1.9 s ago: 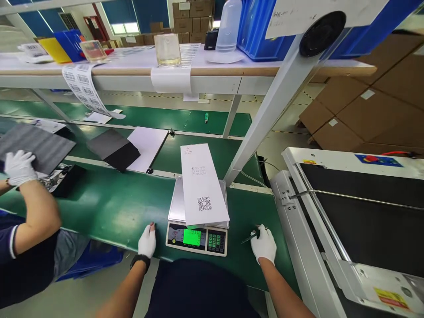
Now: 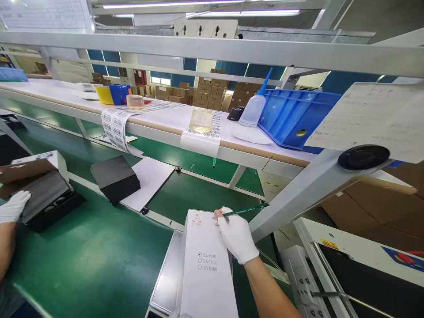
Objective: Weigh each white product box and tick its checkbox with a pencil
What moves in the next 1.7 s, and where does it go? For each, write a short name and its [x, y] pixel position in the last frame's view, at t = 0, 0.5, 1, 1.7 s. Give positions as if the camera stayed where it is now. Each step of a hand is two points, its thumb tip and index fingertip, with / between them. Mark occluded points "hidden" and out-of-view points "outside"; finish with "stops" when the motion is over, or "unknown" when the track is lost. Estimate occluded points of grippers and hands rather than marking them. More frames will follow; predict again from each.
green pencil: [241, 211] [246, 211] [277, 223] [204, 162]
right hand: [216, 208]/[216, 218] [218, 207]/[218, 219] [235, 205]/[231, 213] [203, 138]/[207, 135]

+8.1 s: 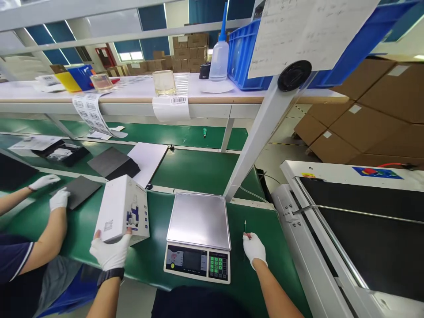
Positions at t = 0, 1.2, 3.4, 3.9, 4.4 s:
green pencil: [245, 237] [283, 256] [223, 153] [226, 153] [247, 160]
right hand: [246, 235]/[245, 235] [256, 233]/[258, 235] [203, 158]/[204, 166] [205, 158]/[206, 166] [213, 144]/[213, 149]

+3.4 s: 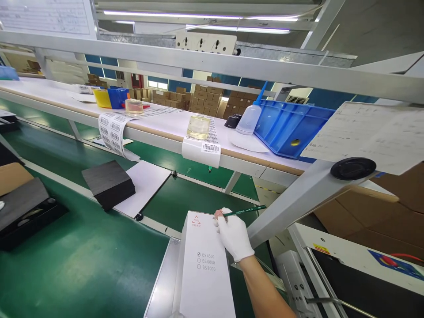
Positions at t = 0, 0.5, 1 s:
green pencil: [241, 211] [245, 212] [279, 238]
right hand: [217, 210]/[216, 218] [219, 210]/[217, 219] [238, 203]/[232, 205]

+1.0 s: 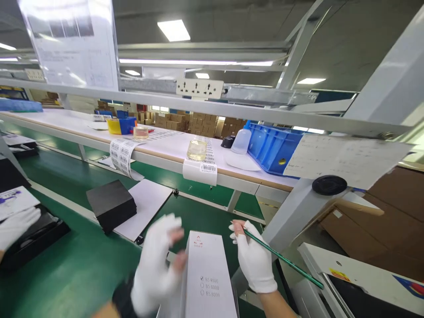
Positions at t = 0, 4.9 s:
left hand: [184, 251]/[184, 227] [74, 283]/[51, 284]

